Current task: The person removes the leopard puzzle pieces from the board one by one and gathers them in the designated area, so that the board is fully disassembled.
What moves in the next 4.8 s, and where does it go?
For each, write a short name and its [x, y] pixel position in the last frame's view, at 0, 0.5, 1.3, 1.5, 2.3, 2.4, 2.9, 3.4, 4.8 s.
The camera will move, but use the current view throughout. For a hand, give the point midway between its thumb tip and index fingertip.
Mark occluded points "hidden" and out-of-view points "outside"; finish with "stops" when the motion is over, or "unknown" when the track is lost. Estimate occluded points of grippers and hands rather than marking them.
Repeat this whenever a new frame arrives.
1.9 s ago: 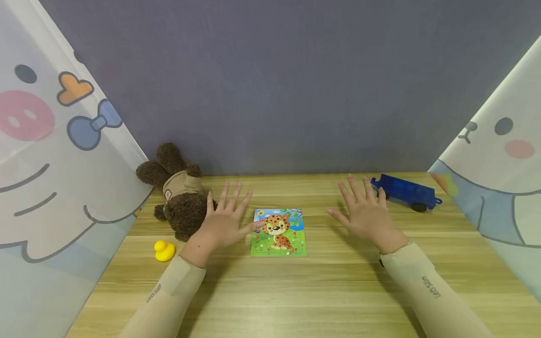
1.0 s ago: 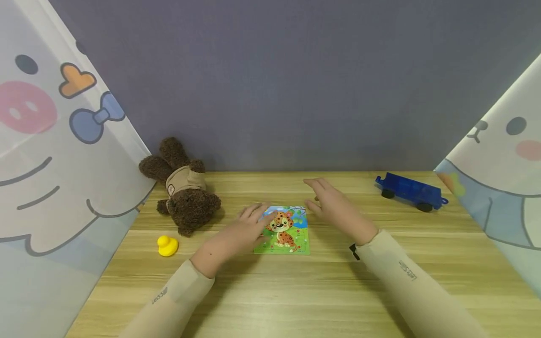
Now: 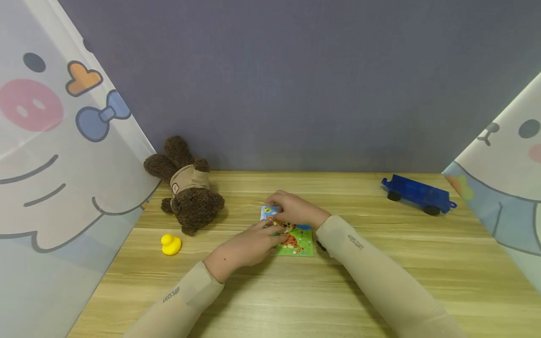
puzzle corner piece with yellow sun: [269, 212] [269, 212] [270, 212] [270, 212] [270, 212] [270, 212] [270, 212] [269, 211] [325, 214]
right hand: [266, 213] [265, 218] [265, 217] [265, 217] [265, 215] [264, 216] [265, 213] [264, 212] [324, 211]

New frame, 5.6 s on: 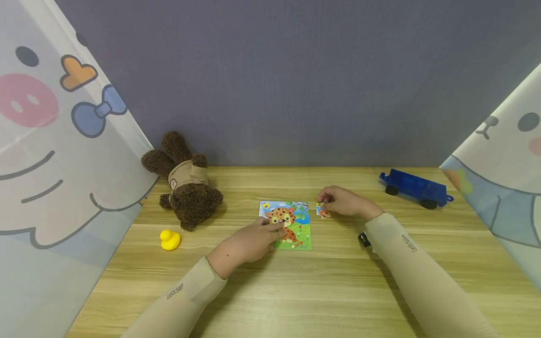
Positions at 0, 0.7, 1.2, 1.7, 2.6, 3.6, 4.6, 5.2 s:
left hand: [280, 245] [280, 246] [281, 245] [286, 245] [289, 246] stops
right hand: [322, 207] [317, 198] [301, 199] [283, 205] [278, 212] stops

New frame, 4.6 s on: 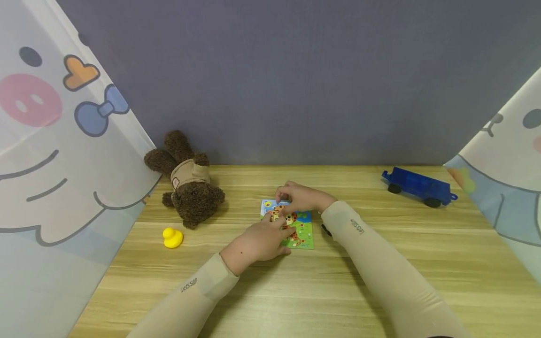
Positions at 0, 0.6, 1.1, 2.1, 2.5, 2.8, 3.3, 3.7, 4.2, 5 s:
puzzle piece with leopard forehead: [284, 207] [284, 206] [284, 206] [288, 203] [303, 199] [322, 198] [341, 205] [344, 208] stops
right hand: [277, 211] [277, 210] [278, 207] [287, 197] [303, 193] [323, 192] [342, 200] [343, 204] [342, 205] [326, 191]

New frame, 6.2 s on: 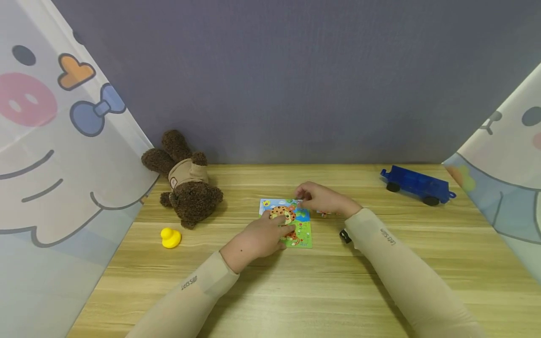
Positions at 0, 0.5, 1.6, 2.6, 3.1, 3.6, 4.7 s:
puzzle corner piece with blue sky and tree: [300, 207] [299, 206] [299, 207] [300, 206] [300, 205] [300, 205] [322, 197]
right hand: [296, 203] [295, 210] [293, 212] [293, 212] [294, 211] [294, 205] [321, 191]

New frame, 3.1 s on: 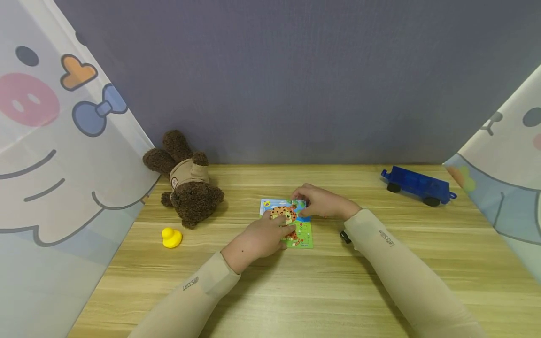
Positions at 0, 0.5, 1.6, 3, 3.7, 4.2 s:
puzzle corner piece with blue sky and tree: [300, 206] [300, 205] [322, 198] [364, 210] stops
right hand: [295, 211] [295, 206] [321, 192] [363, 207] stops

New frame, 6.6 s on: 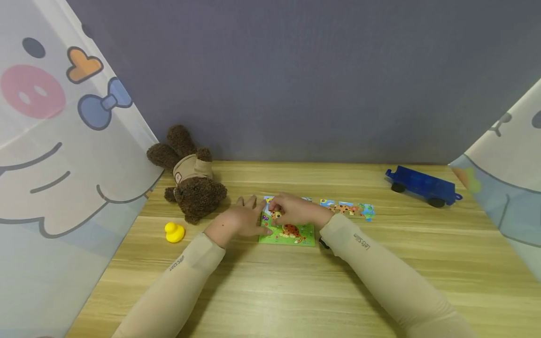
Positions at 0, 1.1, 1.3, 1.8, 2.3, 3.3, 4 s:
puzzle edge piece with leopard cheek and flowers: [270, 217] [270, 216] [270, 216] [271, 214] [271, 212] [305, 199] [330, 222]
right hand: [269, 222] [269, 219] [268, 218] [268, 217] [268, 217] [304, 197] [330, 221]

